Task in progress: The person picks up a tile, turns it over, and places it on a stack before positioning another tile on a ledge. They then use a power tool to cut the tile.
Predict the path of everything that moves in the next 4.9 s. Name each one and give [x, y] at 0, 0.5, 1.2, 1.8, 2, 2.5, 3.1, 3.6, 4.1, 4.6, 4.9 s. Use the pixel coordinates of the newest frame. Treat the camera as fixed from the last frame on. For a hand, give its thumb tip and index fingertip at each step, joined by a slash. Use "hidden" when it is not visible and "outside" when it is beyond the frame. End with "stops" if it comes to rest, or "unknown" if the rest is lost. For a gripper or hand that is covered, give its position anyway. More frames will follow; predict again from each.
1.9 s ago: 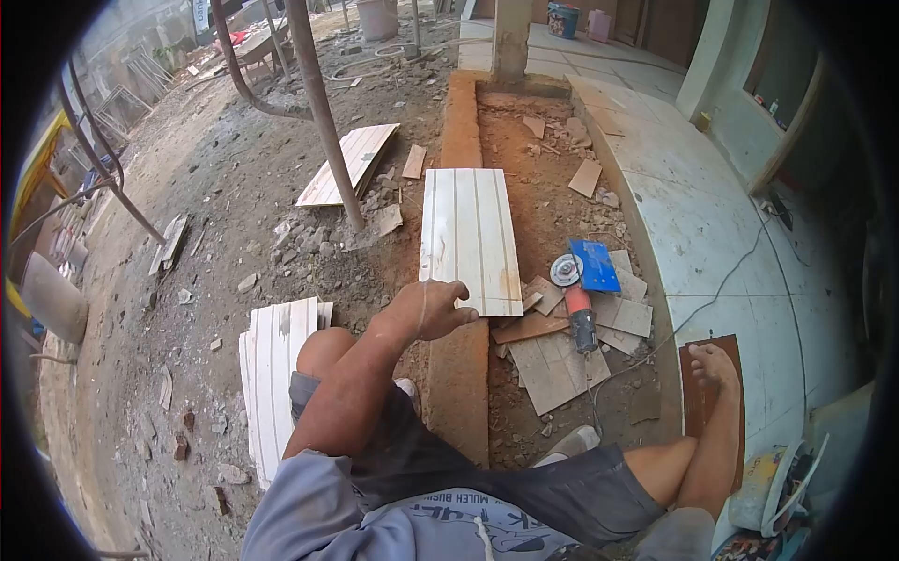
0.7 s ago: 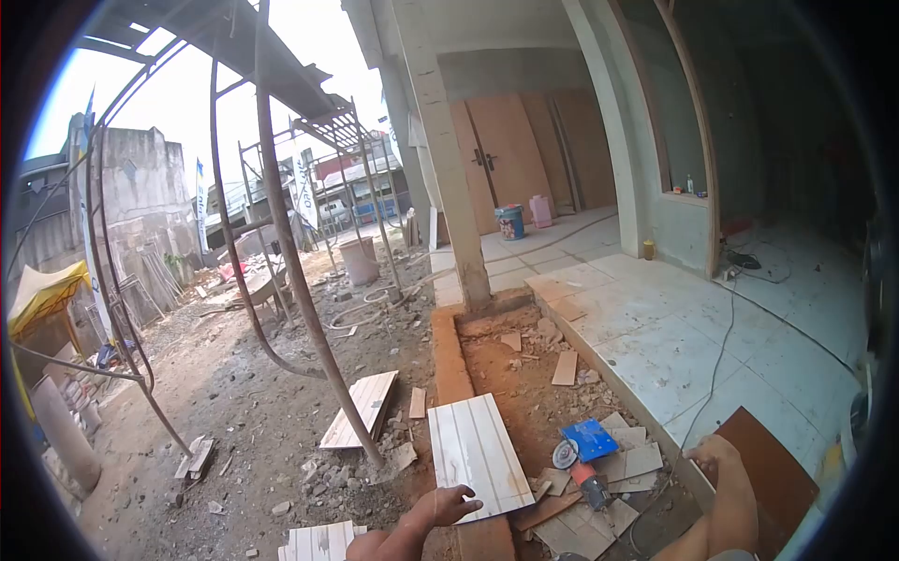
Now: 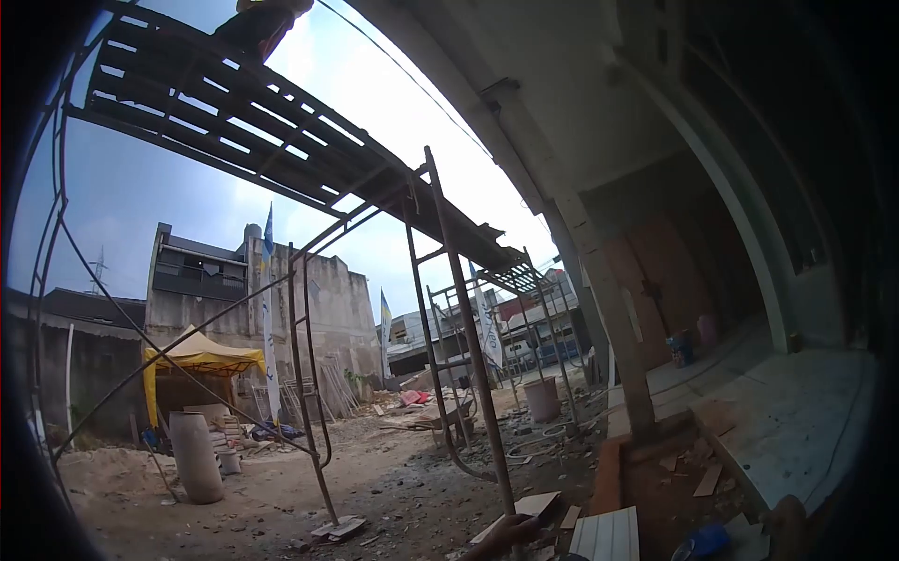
white striped tile with brown back: [607, 539] [607, 539] [607, 539] [593, 548] [590, 552] [579, 555] [559, 505] [526, 473] [491, 489] outside outside
left hand: [534, 523]/[538, 522] [543, 514]/[544, 521] outside outside outside outside [544, 539]/[563, 546] [511, 518]/[526, 515] [450, 519]/[465, 525] outside outside
right hand: [742, 512]/[753, 515] [766, 524]/[781, 521] unknown

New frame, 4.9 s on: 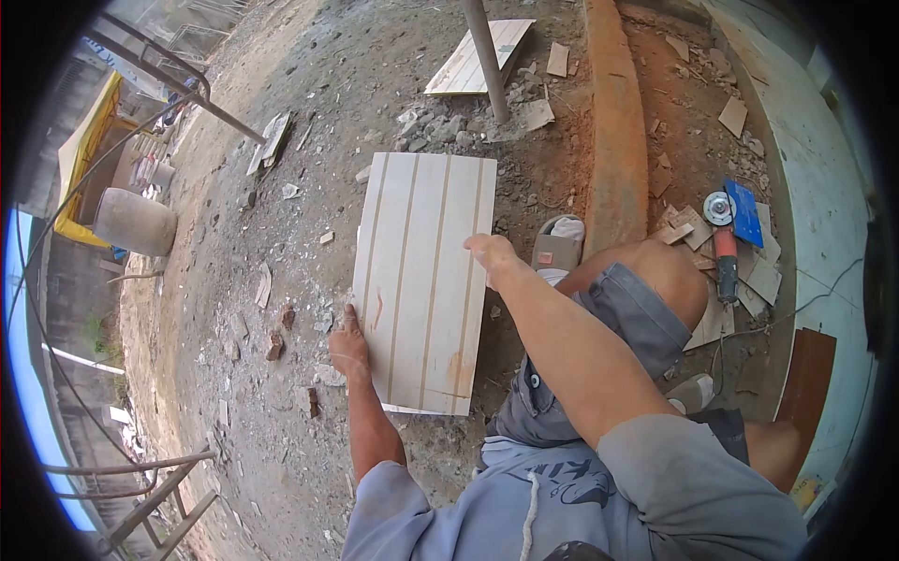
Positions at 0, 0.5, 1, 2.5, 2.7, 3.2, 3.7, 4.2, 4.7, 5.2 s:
white striped tile with brown back: [423, 280] [431, 319] [428, 313] [364, 309] [354, 316] [351, 313] [345, 325] [340, 326] stops
left hand: [349, 305]/[356, 338] [373, 344]/[375, 374] [379, 344]/[378, 363] [366, 361]/[364, 336] [352, 355]/[354, 340] [339, 345]/[345, 338] [343, 353]/[346, 345] [332, 352]/[336, 340] [323, 347]/[331, 341] [331, 349]/[335, 346]
right hand: [465, 241]/[473, 245] [467, 283]/[471, 292] [463, 285]/[469, 294] [458, 152]/[455, 158] [600, 148]/[585, 145] [719, 210]/[713, 211] [741, 251]/[740, 252] [740, 263]/[742, 260] [736, 266]/[739, 265] [736, 273]/[741, 271]

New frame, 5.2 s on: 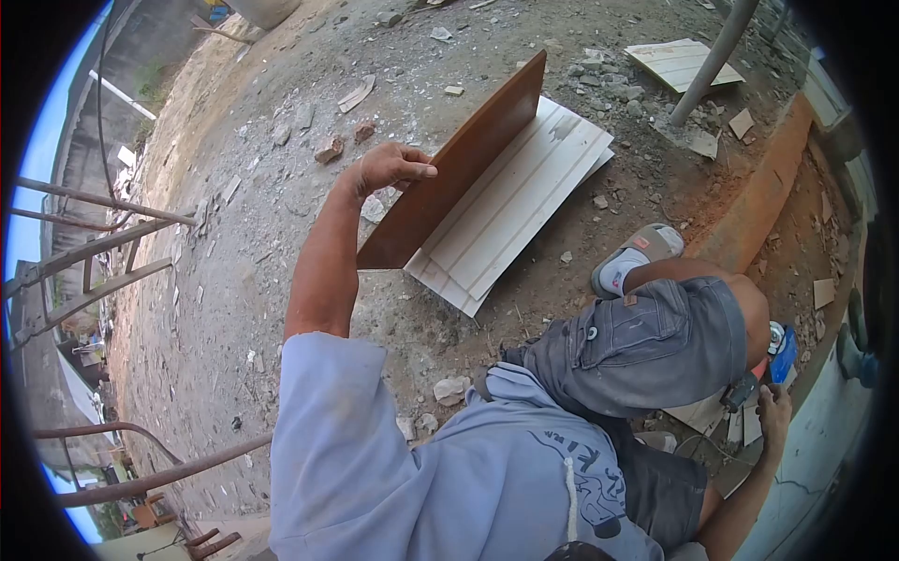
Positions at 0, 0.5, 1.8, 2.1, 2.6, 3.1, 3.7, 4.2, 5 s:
white striped tile with brown back: [455, 161] [469, 170] [532, 196] [496, 202] [518, 209] [534, 207] [682, 216] stops
left hand: [434, 172]/[432, 174] [448, 185]/[447, 180] [452, 200]/[432, 190] [400, 255]/[384, 269] [419, 267]/[409, 281] [443, 264]/[433, 267] [528, 216]/[530, 218] [631, 62]/[625, 65] [757, 226]/[755, 206]
right hand: [766, 389]/[767, 392] [761, 388]/[763, 390] [761, 405]/[766, 402] [757, 408]/[763, 407] [758, 404]/[764, 402] [765, 402]/[773, 401] [809, 470]/[805, 466] [805, 470]/[804, 467] [758, 437]/[764, 432]

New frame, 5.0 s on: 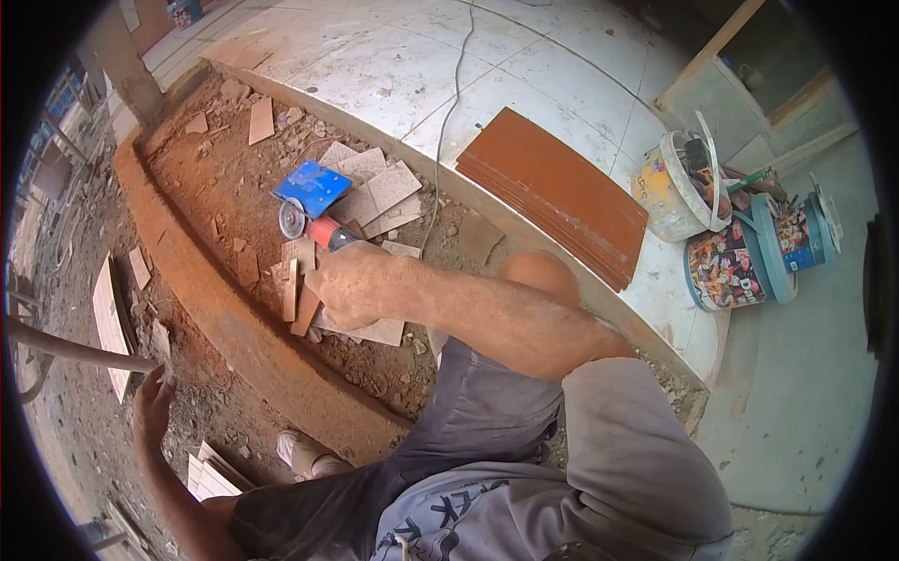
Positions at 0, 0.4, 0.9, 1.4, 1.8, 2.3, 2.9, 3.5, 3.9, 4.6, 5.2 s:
left hand: [170, 381]/[160, 367] [178, 370]/[169, 353] [167, 363]/[161, 350] [168, 353]/[158, 338] [174, 320]/[171, 308] [164, 366]/[165, 357] [163, 407]/[161, 394] [160, 399]/[159, 388] [167, 394]/[164, 382] [173, 386]/[162, 372] [166, 396]/[157, 381]
right hand: [340, 309]/[338, 286] [320, 293]/[335, 274] [319, 248]/[328, 230] [449, 153]/[463, 147] [513, 223]/[526, 227] [631, 284]/[637, 296] [627, 268]/[628, 279] [622, 272]/[627, 281] [615, 269]/[631, 275] [576, 251]/[588, 227] [549, 311]/[570, 277]

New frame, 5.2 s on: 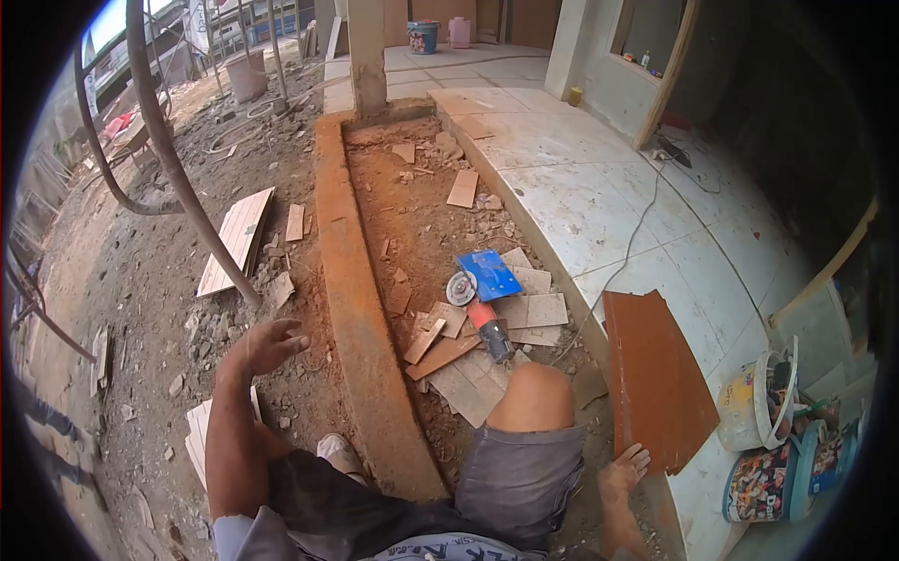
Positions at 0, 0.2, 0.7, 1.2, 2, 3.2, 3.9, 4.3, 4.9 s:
white striped tile with brown back: [657, 379] [655, 377] [648, 373] [652, 376] [645, 358] [376, 356] [368, 335] stops
left hand: [306, 343]/[298, 325] [296, 343]/[287, 326] [299, 344]/[288, 324] [320, 343]/[313, 321] [329, 332]/[321, 324] [308, 353]/[323, 371] [217, 227]/[219, 231] [228, 276]/[230, 283] [264, 329]/[262, 338]
right hand: [613, 465]/[643, 445] [616, 432]/[645, 409] [622, 405]/[643, 389] [661, 424]/[673, 416] [676, 318]/[686, 308] [410, 339]/[425, 351] [402, 202]/[433, 191] [540, 141]/[555, 134] [743, 248]/[732, 250]

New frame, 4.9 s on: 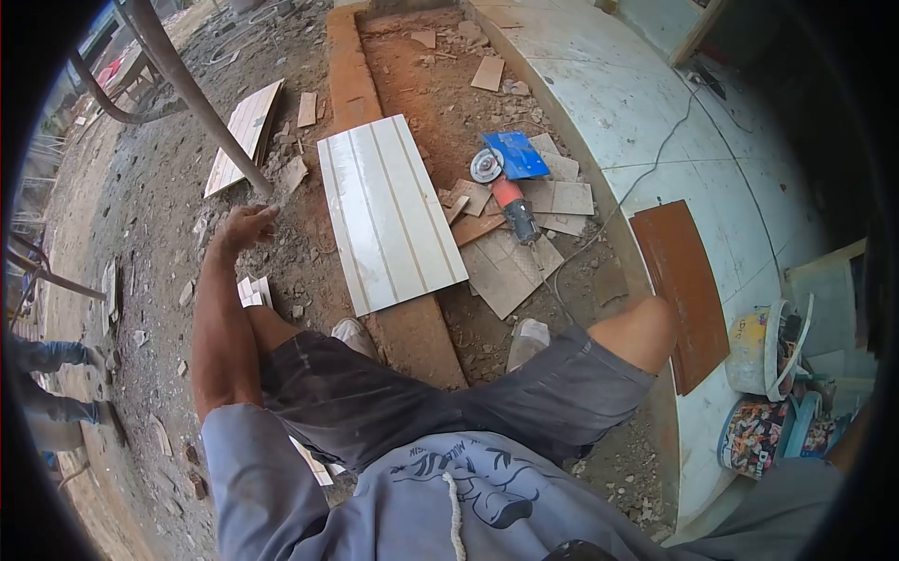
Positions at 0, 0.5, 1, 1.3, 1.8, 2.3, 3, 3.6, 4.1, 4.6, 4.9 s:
red angle grinder with blue guide: [507, 184] [507, 184] [507, 184] [508, 187] [498, 176] [499, 178] [457, 155] [450, 220] stops
left hand: [276, 205]/[273, 217] [240, 217]/[240, 232] [322, 195]/[322, 204] [361, 230]/[359, 237] [381, 214]/[372, 219] [392, 217]/[383, 223] [332, 200]/[343, 204] [384, 192]/[376, 205] [368, 170]/[388, 189] stops
right hand: [793, 162]/[780, 163] [710, 229]/[701, 238] [565, 183]/[573, 193] [516, 204]/[521, 219] [509, 186]/[496, 198] [512, 186]/[495, 198] [470, 206]/[498, 179] [478, 278]/[505, 240] [472, 271]/[498, 245] [481, 245]/[484, 240] [483, 257]/[484, 253]

